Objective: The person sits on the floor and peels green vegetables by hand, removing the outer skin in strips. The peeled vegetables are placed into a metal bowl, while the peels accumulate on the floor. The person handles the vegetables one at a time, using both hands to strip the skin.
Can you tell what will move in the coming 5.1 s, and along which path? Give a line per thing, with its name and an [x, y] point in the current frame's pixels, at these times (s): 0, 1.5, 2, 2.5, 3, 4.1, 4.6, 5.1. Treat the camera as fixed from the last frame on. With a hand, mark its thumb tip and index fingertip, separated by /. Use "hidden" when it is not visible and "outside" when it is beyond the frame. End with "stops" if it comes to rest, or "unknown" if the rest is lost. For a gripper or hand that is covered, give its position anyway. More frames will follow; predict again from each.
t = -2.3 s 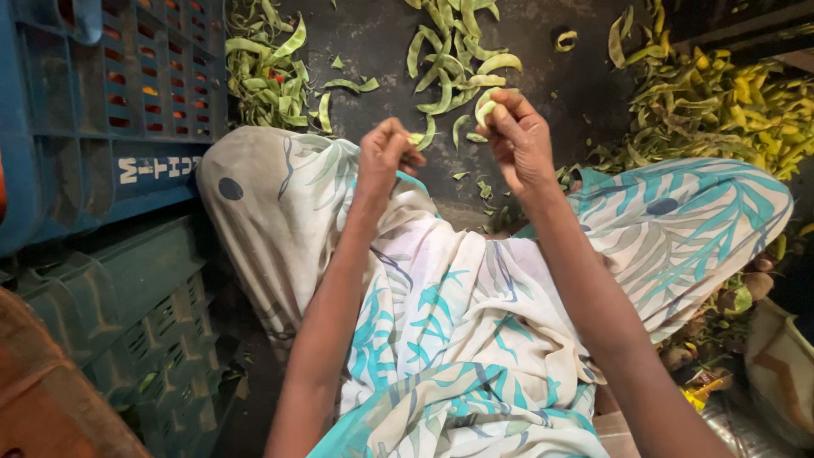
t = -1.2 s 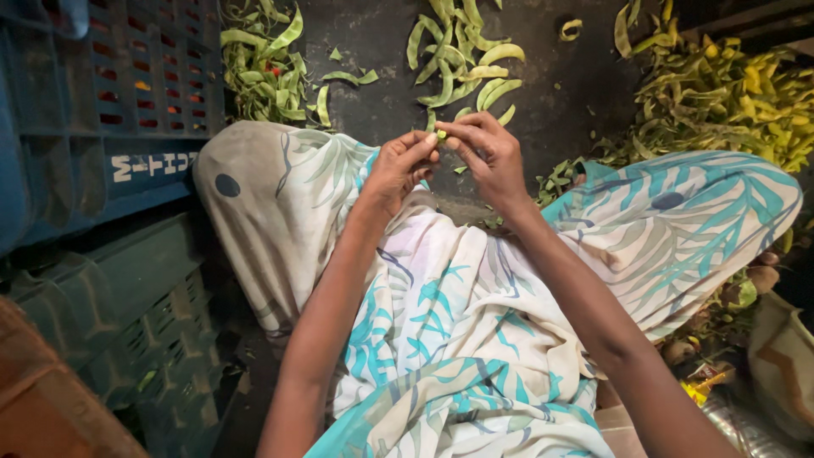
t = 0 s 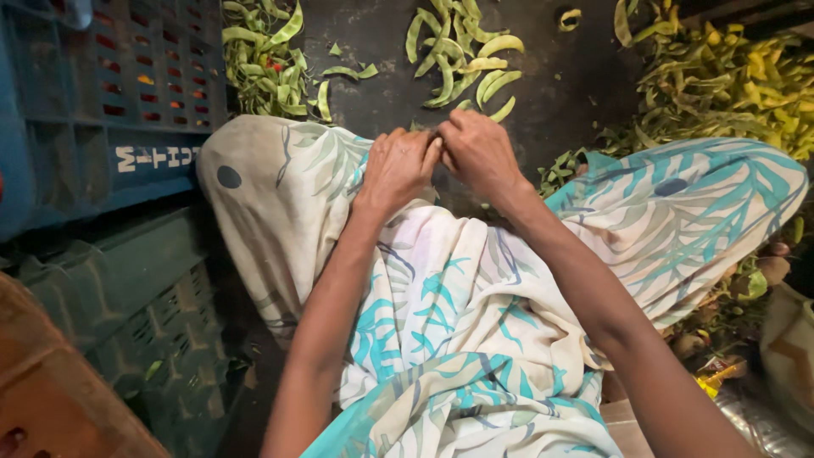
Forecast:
green bean pod: hidden hidden hidden [461, 73] [432, 115] [421, 133] [491, 56] [448, 130]
left hand: [433, 147]/[430, 148] [432, 152]/[427, 146] [441, 135]/[446, 144] [388, 111]/[389, 91] [422, 125]/[419, 117] [421, 142]/[411, 144] [364, 100]/[373, 135] [440, 137]/[440, 129]
right hand: [444, 151]/[450, 142] [444, 152]/[440, 137] [477, 112]/[483, 117] [447, 81]/[455, 64] [439, 120]/[446, 111] [434, 146]/[431, 136] [486, 61]/[478, 64] [453, 121]/[453, 110]

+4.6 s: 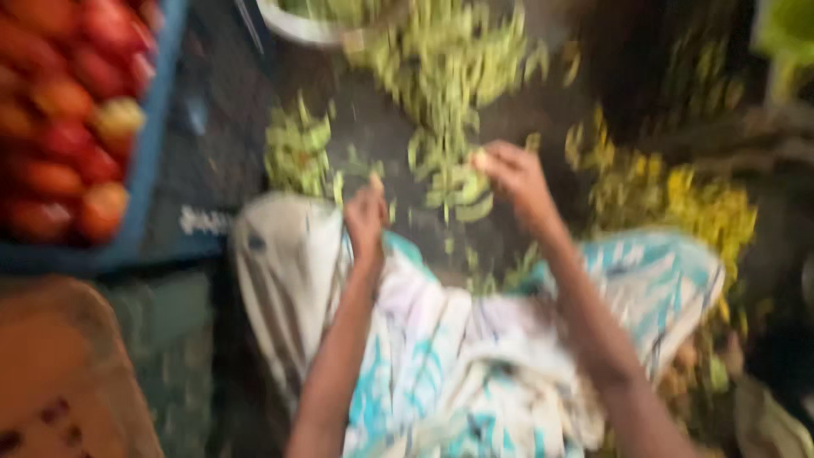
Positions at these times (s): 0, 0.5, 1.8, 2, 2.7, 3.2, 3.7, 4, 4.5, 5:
green bean pod: [478, 159] [442, 212] [440, 221] hidden hidden hidden hidden hidden hidden hidden
green bean pod: [483, 201] [483, 201] [483, 201] [483, 201] [438, 205] [431, 221] [432, 220] [432, 220] [450, 203] hidden
left hand: [373, 184]/[378, 213] [436, 217]/[435, 211] [437, 223]/[435, 229] [414, 197]/[426, 201] [419, 203]/[423, 196] [430, 225]/[420, 227] [411, 210]/[399, 182] [429, 226]/[427, 226] [432, 209]/[440, 198] [411, 204]/[418, 195]
right hand: [474, 162]/[468, 164] [447, 205]/[447, 197] [448, 229]/[447, 225] [535, 147]/[521, 154] [443, 213]/[446, 205] [440, 228]/[443, 222] [460, 188]/[459, 183] [445, 231]/[439, 218] [472, 183]/[459, 193] [476, 212]/[481, 198]

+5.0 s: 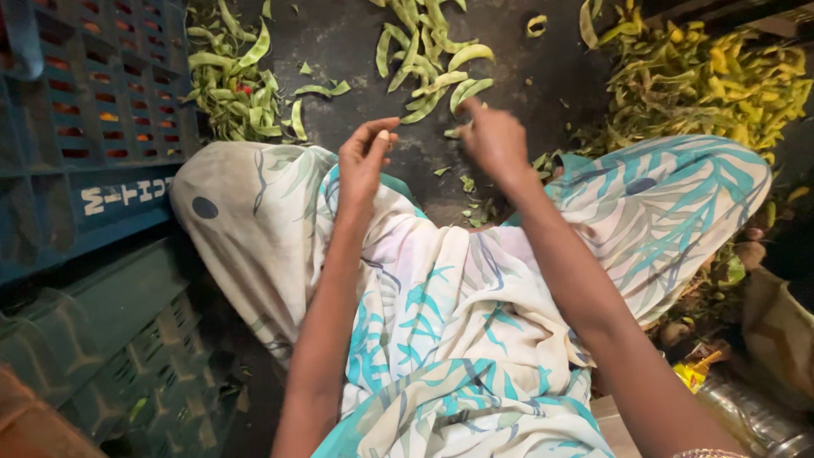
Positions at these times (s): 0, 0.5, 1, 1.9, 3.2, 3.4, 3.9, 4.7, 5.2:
green bean pod: [459, 92] [420, 124] [416, 150] hidden hidden hidden hidden hidden hidden
green bean pod: hidden [448, 103] [448, 103] [448, 103] [410, 149] [410, 144] [429, 138] [424, 128] [462, 126]
left hand: [385, 133]/[392, 121] [417, 145]/[424, 134] [409, 159]/[412, 153] [356, 117]/[361, 98] [406, 155]/[396, 155] [403, 147]/[406, 153] [410, 141]/[410, 132] [403, 129]/[421, 143] [304, 115]/[253, 80]
right hand: [463, 131]/[468, 114] [451, 111]/[453, 109] [439, 152]/[425, 140] [457, 103]/[463, 83] [420, 156]/[418, 143] [425, 162]/[422, 150] [438, 133]/[443, 119] [442, 111]/[436, 119] [465, 99]/[454, 98]

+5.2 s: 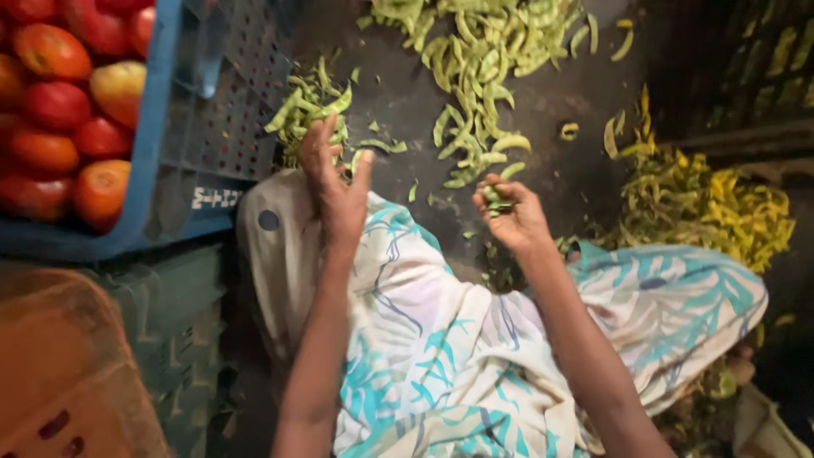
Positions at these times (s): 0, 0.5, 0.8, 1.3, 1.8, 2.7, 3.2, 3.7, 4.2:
green bean pod: [513, 169] [513, 169] [496, 175] [470, 197] [461, 205] [457, 201] hidden hidden hidden
left hand: [370, 159]/[340, 122] [376, 150]/[374, 135] [381, 149]/[383, 138] [438, 190]/[446, 183] [450, 206]/[450, 208] [418, 187]/[434, 185] [441, 224]/[439, 221] [454, 210]/[466, 203] [421, 185]/[429, 177]
right hand: [504, 178]/[495, 175] outside/[511, 4] [502, 186]/[504, 169] [463, 203]/[471, 203] [463, 200]/[476, 209] [463, 205]/[453, 190] [459, 228]/[455, 215] [466, 201]/[455, 206] [461, 163]/[468, 157]

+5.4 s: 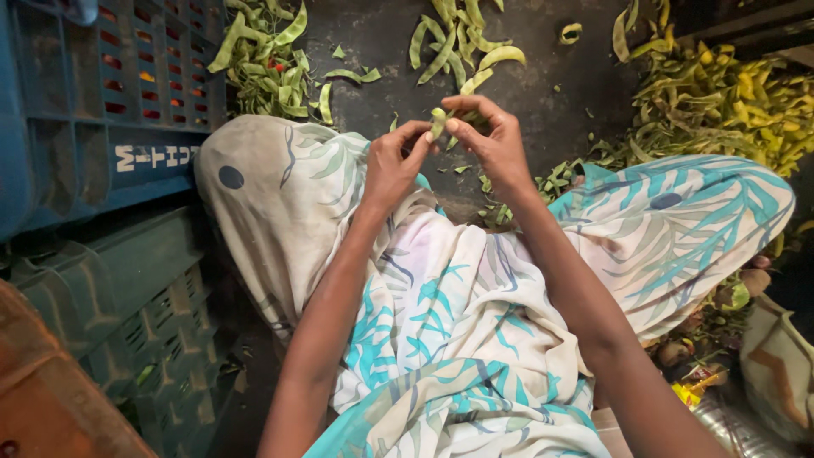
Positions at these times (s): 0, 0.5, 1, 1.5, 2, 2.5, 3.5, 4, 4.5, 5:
green bean pod: [438, 123] [449, 147] [441, 139] [439, 133] [408, 120] [449, 136] [436, 140] [335, 76] hidden hidden
left hand: [431, 132]/[436, 126] [430, 131]/[431, 122] [428, 142]/[429, 136] [430, 142]/[424, 145] [378, 119]/[386, 124] [429, 145]/[430, 143] [413, 131]/[414, 132] [347, 98]/[336, 71] [366, 95]/[369, 76] [365, 98]/[370, 82]
right hand: [449, 125]/[448, 109] [447, 133]/[444, 135] [451, 138]/[448, 128] [432, 140]/[428, 130] [513, 105]/[504, 103] [475, 127]/[466, 116] [448, 135]/[449, 130] [448, 205]/[447, 193] [460, 104]/[450, 103] unknown

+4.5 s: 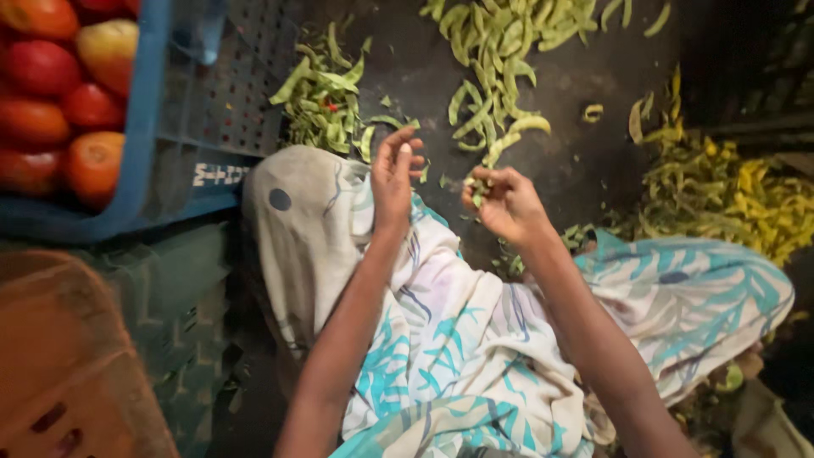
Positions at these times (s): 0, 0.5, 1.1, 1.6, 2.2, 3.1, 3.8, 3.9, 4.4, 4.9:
pale green bean pod: [502, 144] [502, 144] [473, 184] [466, 187] [341, 106] [332, 98] stops
green bean pod: hidden hidden hidden [499, 191] [499, 191] [499, 191] [499, 191] [502, 198] [507, 190] [522, 202]
left hand: [405, 147]/[410, 131] [403, 149]/[408, 136] [462, 177]/[470, 178] [448, 174]/[449, 174] [398, 147]/[373, 124] [417, 162]/[434, 171] [426, 160]/[439, 152] [432, 163]/[444, 155] [462, 188]/[464, 179] [465, 188]/[473, 180]

